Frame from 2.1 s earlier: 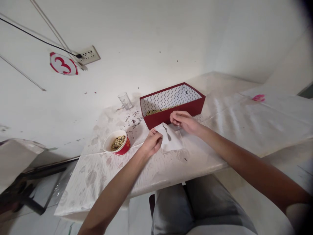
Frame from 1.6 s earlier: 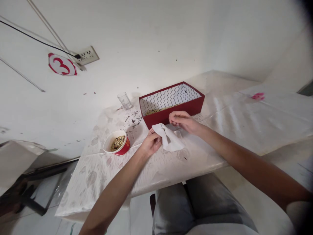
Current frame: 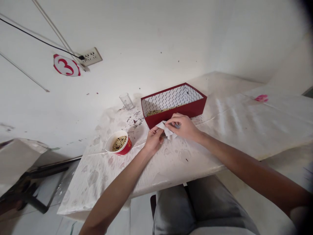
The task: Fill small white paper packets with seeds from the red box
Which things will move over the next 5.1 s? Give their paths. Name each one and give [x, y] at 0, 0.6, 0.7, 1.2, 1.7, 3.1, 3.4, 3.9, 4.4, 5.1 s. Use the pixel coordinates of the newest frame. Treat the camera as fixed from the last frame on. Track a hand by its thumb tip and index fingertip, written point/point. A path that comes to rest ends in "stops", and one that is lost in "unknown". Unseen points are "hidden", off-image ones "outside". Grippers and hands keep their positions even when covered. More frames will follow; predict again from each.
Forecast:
white paper tissue: [166, 129] [166, 129] [166, 130] [165, 129] [166, 130] [163, 131] [163, 132] [163, 136] [161, 133] [165, 124]
left hand: [166, 127]/[167, 126] [167, 126]/[168, 124] [167, 126]/[168, 124] [167, 127]/[168, 125] [167, 127]/[167, 126] [163, 129]/[163, 132] [164, 128]/[162, 130] [163, 132]/[160, 129] [160, 130]/[160, 128] [154, 125]/[157, 125]
right hand: [166, 125]/[166, 126] [166, 126]/[165, 126] [166, 125]/[165, 126] [167, 126]/[165, 128] [167, 126]/[165, 126] [165, 128]/[160, 125] [165, 126]/[161, 125] [163, 131]/[158, 128] [165, 128]/[159, 127] [116, 137]/[120, 138]

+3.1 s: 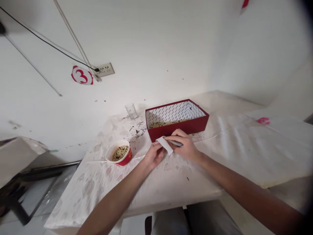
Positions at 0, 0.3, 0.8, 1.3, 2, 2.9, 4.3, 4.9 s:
white paper tissue: [165, 145] [166, 145] [165, 149] [164, 147] [168, 137] [165, 145] [169, 151] [167, 147]
left hand: [166, 142]/[165, 145] [166, 142]/[165, 144] [165, 146]/[163, 142] [163, 143]/[162, 141] [157, 137]/[160, 137] [159, 144]/[161, 139] [168, 148]/[173, 146] [168, 145]/[170, 140]
right hand: [168, 142]/[164, 138] [168, 140]/[164, 138] [166, 145]/[161, 141] [167, 141]/[162, 140] [119, 146]/[122, 148] [178, 127]/[173, 127] [178, 128]/[175, 130] [179, 129]/[176, 129]

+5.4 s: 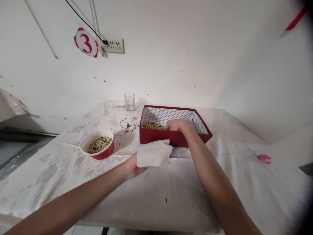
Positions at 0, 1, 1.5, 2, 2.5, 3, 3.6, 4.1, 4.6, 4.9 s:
white paper tissue: [154, 154] [150, 154] [149, 155] [150, 155] [150, 151] [150, 153] [147, 150] [151, 152] [150, 152] [148, 148]
left hand: [154, 150]/[159, 144] [152, 146]/[154, 142] [155, 150]/[155, 146] [155, 151]/[155, 149] [151, 155]/[151, 146] [155, 155]/[157, 146] [155, 150]/[156, 142] [156, 149]/[156, 138] [155, 149]/[154, 141] [153, 149]/[153, 141]
right hand: [172, 137]/[167, 137] [150, 140]/[148, 142] [156, 146]/[154, 147] [156, 146]/[154, 147] [157, 146]/[154, 147] [158, 147]/[155, 147] [159, 149]/[154, 145] [158, 147]/[155, 146] stops

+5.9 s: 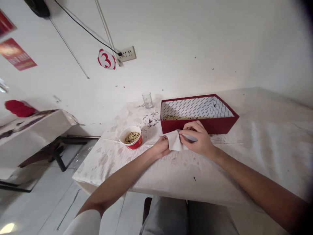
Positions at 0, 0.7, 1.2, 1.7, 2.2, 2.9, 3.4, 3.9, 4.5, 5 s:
white paper tissue: [174, 140] [171, 140] [171, 138] [170, 136] [172, 139] [173, 139] [171, 140] [169, 141] [177, 138] [172, 132]
left hand: [180, 138]/[179, 136] [177, 137]/[177, 133] [178, 137]/[177, 131] [176, 138]/[174, 130] [180, 137]/[179, 138] [176, 139]/[176, 138] unknown
right hand: [182, 135]/[178, 134] [181, 138]/[177, 136] [182, 136]/[179, 137] [182, 135]/[177, 136] [181, 136]/[178, 136] [180, 136]/[178, 136] [161, 134]/[160, 134] [138, 123]/[143, 125] unknown

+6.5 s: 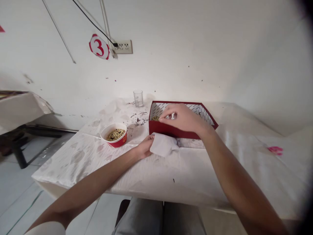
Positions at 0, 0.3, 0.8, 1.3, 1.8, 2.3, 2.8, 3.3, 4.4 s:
right hand: [162, 119]/[161, 122] [170, 138]/[166, 139] [169, 142]/[165, 142] [170, 139]/[161, 133] [168, 142]/[161, 137] [168, 140]/[165, 138] [170, 139]/[166, 138] [167, 139]/[165, 137] [167, 142]/[165, 140]

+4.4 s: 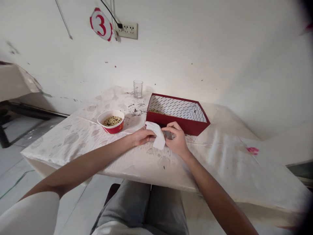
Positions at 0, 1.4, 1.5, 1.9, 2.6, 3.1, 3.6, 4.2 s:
white paper tissue: [157, 134] [157, 134] [156, 134] [155, 132] [152, 129] [162, 132] [163, 139] [157, 136]
left hand: [159, 134]/[160, 130] [159, 134]/[160, 128] [159, 134]/[160, 128] [159, 131]/[159, 127] [151, 125]/[156, 122] [153, 124]/[160, 128] [155, 135]/[158, 131] [157, 132]/[158, 131]
right hand: [162, 133]/[160, 131] [163, 133]/[161, 131] [163, 133]/[161, 131] [164, 130]/[162, 129] [127, 105]/[126, 102] [168, 120]/[165, 119] [165, 121]/[165, 120] [160, 114]/[166, 115]

